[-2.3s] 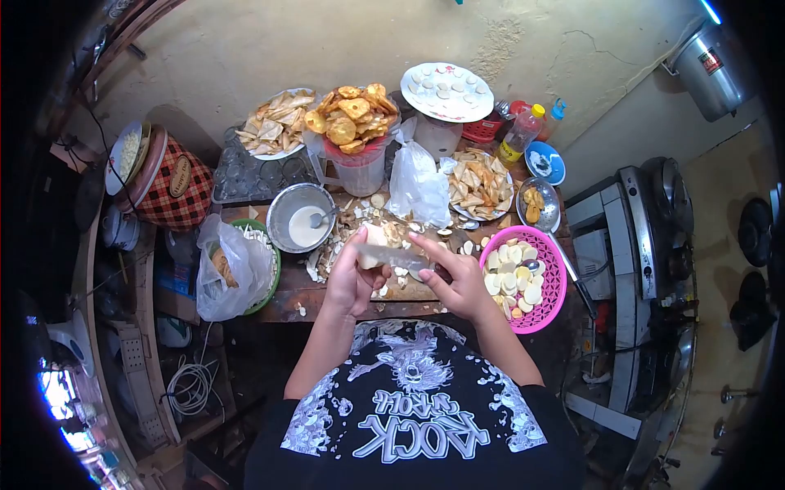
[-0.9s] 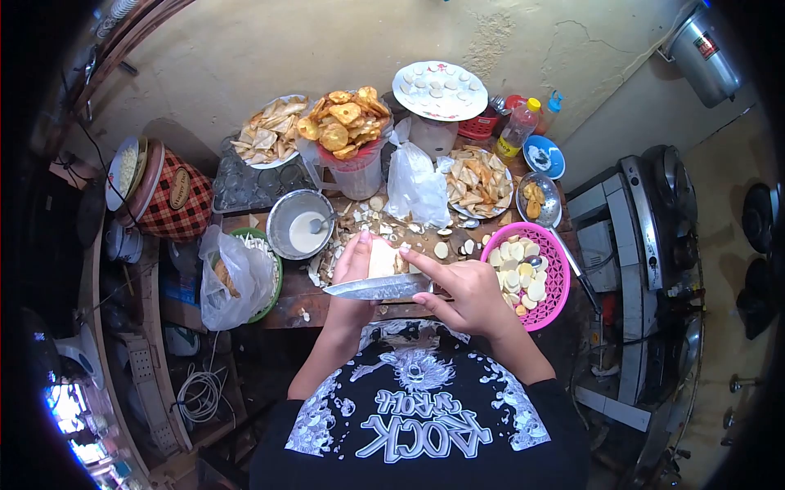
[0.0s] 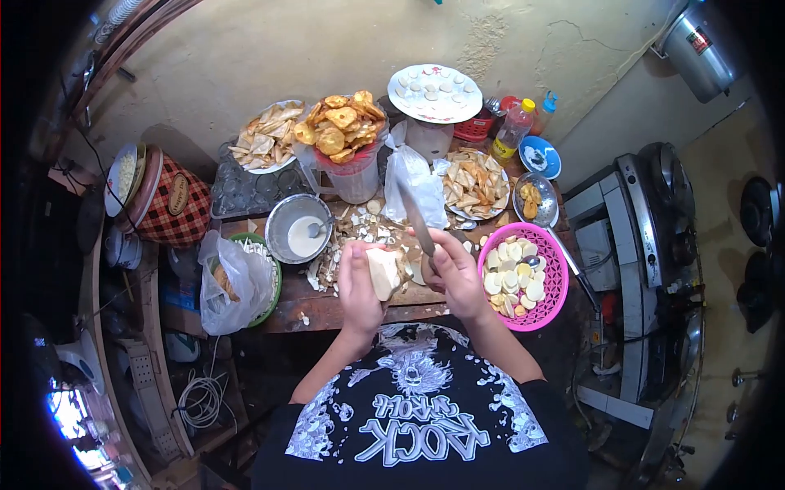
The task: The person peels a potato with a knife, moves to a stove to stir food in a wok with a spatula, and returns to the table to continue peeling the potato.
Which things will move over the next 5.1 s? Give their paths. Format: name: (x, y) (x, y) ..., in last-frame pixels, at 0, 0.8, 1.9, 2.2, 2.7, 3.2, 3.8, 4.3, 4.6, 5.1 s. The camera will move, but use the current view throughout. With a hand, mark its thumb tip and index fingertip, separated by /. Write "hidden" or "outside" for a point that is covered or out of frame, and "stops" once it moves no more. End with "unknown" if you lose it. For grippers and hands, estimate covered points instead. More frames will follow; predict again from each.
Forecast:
peeled potato piece: (383, 272) (380, 274) (373, 249) (372, 250) (369, 254) (369, 259) (369, 256) (355, 262) (372, 259) (366, 251)
kitchen knife: (418, 224) (378, 254) (378, 264) (367, 272) (371, 274) (380, 239) (370, 280) (378, 271) (379, 250) (383, 249)
left hand: (351, 251)/(376, 251) (349, 267)/(359, 259) (343, 231)/(370, 233) (349, 233)/(374, 239) (331, 243)/(358, 238) (353, 280)/(348, 250) (328, 241)/(360, 241) (324, 272)/(343, 246) (367, 265)/(361, 238) (358, 257)/(362, 229)
right hand: (431, 258)/(413, 233) (406, 277)/(402, 239) (404, 279)/(402, 233) (396, 286)/(393, 241) (400, 289)/(398, 245) (400, 269)/(395, 236) (405, 292)/(400, 238) (403, 291)/(398, 243) (407, 273)/(406, 230) (413, 274)/(412, 235)

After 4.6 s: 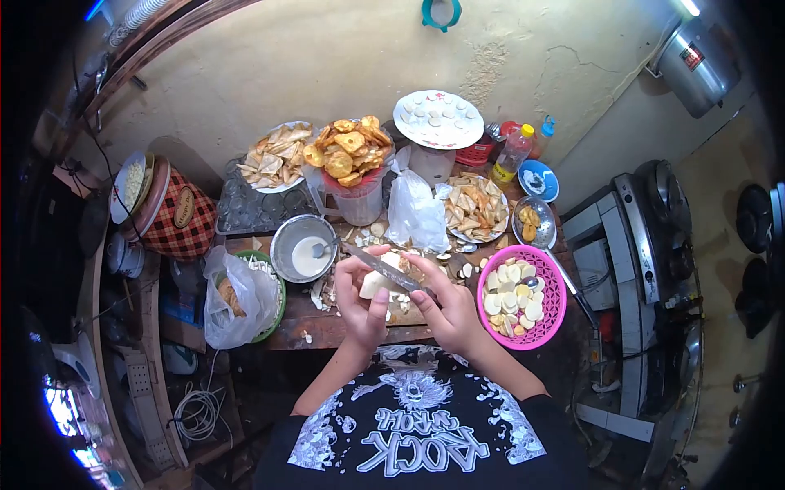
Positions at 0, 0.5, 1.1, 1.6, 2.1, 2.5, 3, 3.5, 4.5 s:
peeled potato piece: (381, 279) (375, 271) (387, 291) (380, 273) (381, 293) (378, 301) (383, 285) (382, 276) (366, 278)
kitchen knife: (388, 271) (391, 269) (391, 265) (398, 293) (379, 334) (368, 342) (370, 317) (372, 293) (396, 269)
left hand: (378, 285)/(371, 259) (368, 277)/(372, 250) (393, 299)/(375, 271) (355, 253)/(382, 263) (381, 258)/(402, 282) (383, 264)/(400, 291) (367, 253)/(394, 268) (361, 257)/(391, 263) (339, 254)/(370, 254)
right hand: (414, 293)/(413, 253) (419, 294)/(419, 257) (415, 294)/(412, 257) (424, 304)/(415, 258) (419, 335)/(391, 297) (403, 342)/(383, 312) (410, 302)/(395, 273) (397, 309)/(386, 276) (407, 279)/(402, 245)

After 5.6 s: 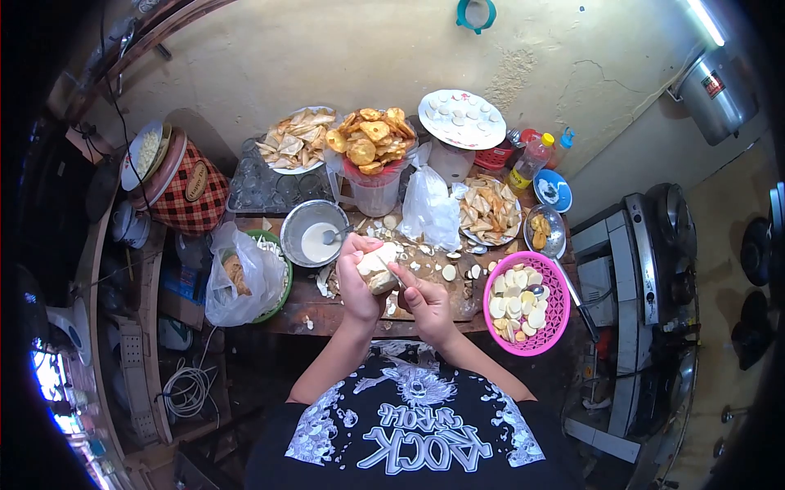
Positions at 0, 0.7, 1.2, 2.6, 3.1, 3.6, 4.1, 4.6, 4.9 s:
peeled potato piece: (379, 267) (380, 260) (382, 262) (383, 265) (387, 269) (390, 271) (389, 279) (386, 273) (384, 269)
kitchen knife: hidden (384, 282) (376, 288) (388, 255) (390, 263) (389, 269) (395, 265) (394, 258) (391, 256)
left hand: (350, 250)/(368, 252) (358, 234)/(386, 241) (365, 239)/(386, 246) (353, 232)/(382, 243) (362, 234)/(388, 247) (361, 237)/(386, 248) (371, 241)/(390, 253) (374, 239)/(388, 248) (371, 232)/(388, 247)
right hand: (406, 291)/(390, 263) (414, 292)/(407, 249) (409, 299)/(400, 253) (423, 269)/(419, 261) (429, 273)/(429, 266) (426, 280)/(425, 273) (424, 273)/(421, 278) (418, 264)/(414, 271) (417, 262)/(416, 264)

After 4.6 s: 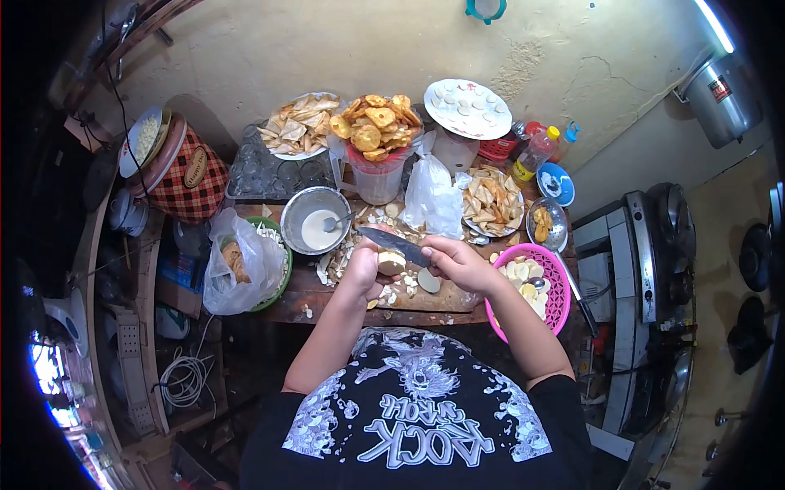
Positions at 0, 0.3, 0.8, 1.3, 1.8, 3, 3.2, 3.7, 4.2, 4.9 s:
peeled potato piece: (390, 261) (388, 258) (388, 254) (386, 242) (390, 240) (376, 244) (394, 258) (422, 260) hidden hidden
kitchen knife: (399, 246) (395, 244) (400, 241) (403, 229) (411, 217) (457, 257) (460, 272) (464, 295) (456, 285) (477, 298)
left hand: (378, 226)/(393, 236) (375, 219)/(393, 235) (374, 217)/(396, 233) (370, 212)/(386, 221) (373, 214)/(383, 223) (385, 247)/(374, 234) (404, 266)/(391, 247) (425, 274)/(424, 249) (431, 288)/(441, 266) (469, 299)/(472, 279)
right hand: (423, 252)/(419, 260) (422, 251)/(420, 253) (419, 247)/(413, 257) (409, 252)/(410, 240) (400, 244)/(400, 237) (445, 274)/(448, 266) (453, 294)/(464, 279) (456, 312)/(464, 307) (455, 309)/(464, 296) (463, 340)/(461, 331)

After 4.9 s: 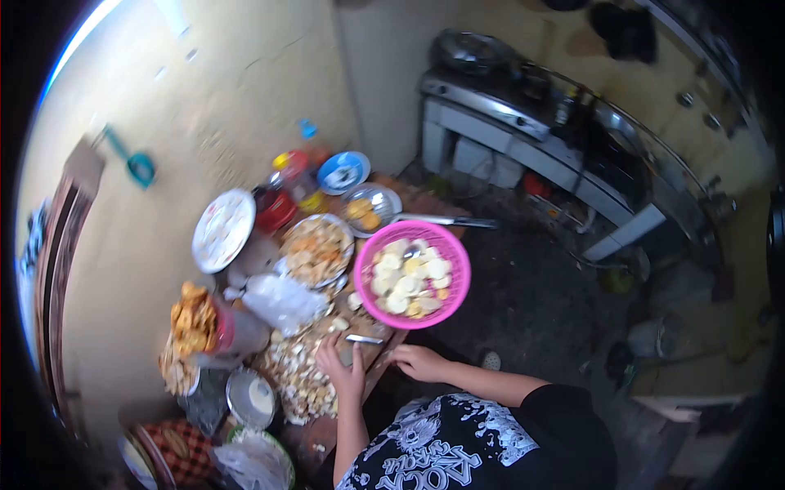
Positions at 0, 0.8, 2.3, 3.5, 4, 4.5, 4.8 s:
metal spatula with wooden handle: (491, 60) (491, 60) (638, 140) (638, 129) (635, 126) (643, 142) (640, 139)
left hand: (359, 347)/(342, 335) (569, 265)/(565, 264) (573, 236)/(570, 237) (548, 234)/(546, 230) (549, 233)/(546, 230) (549, 230)/(546, 228) (551, 226)/(547, 225)
right hand: (401, 364)/(391, 362) (630, 284)/(630, 279) (648, 166)/(648, 158) (647, 152)/(647, 144) (643, 146)/(643, 141) (650, 157)/(648, 157) (649, 155)/(647, 156)

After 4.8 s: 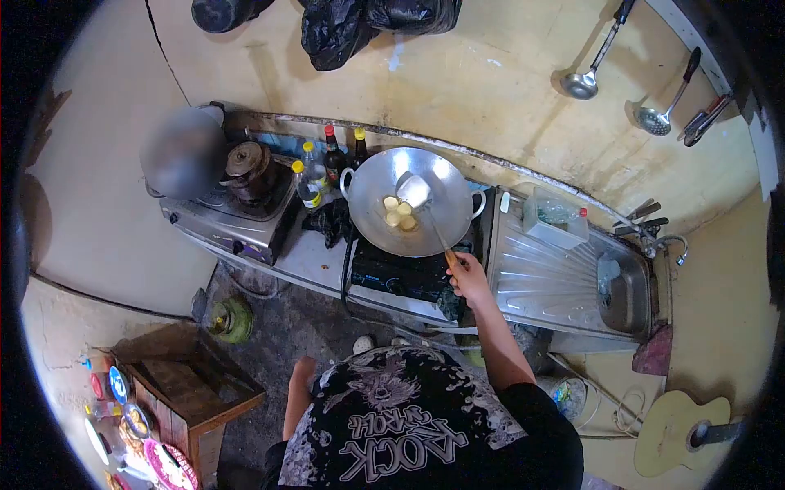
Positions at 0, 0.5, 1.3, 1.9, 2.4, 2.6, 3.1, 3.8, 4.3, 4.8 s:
metal spatula with wooden handle: (434, 224) (432, 234) (423, 250) (421, 259) (424, 251) (427, 252) (450, 230) (436, 218) (425, 231) (425, 249)
batch of frying potato slices: (399, 213) (398, 214) (379, 215) (383, 229) (396, 225) (393, 228) (419, 210) (404, 216) stops
left hand: (314, 370)/(313, 366) (311, 369)/(313, 364) (313, 374)/(315, 368) (318, 370)/(319, 364) (315, 371)/(315, 365) (313, 373)/(315, 368) (311, 367)/(314, 363) (308, 360)/(308, 358) (299, 363)/(299, 359) (295, 368)/(292, 366)
right hand: (454, 261)/(454, 255) (453, 260)/(449, 257) (454, 268)/(444, 264) (450, 303)/(449, 286) (457, 309)/(457, 284) (455, 312)/(457, 288) (462, 289)/(469, 269) (449, 274)/(452, 253) (439, 284)/(439, 263) (454, 335)/(462, 330)

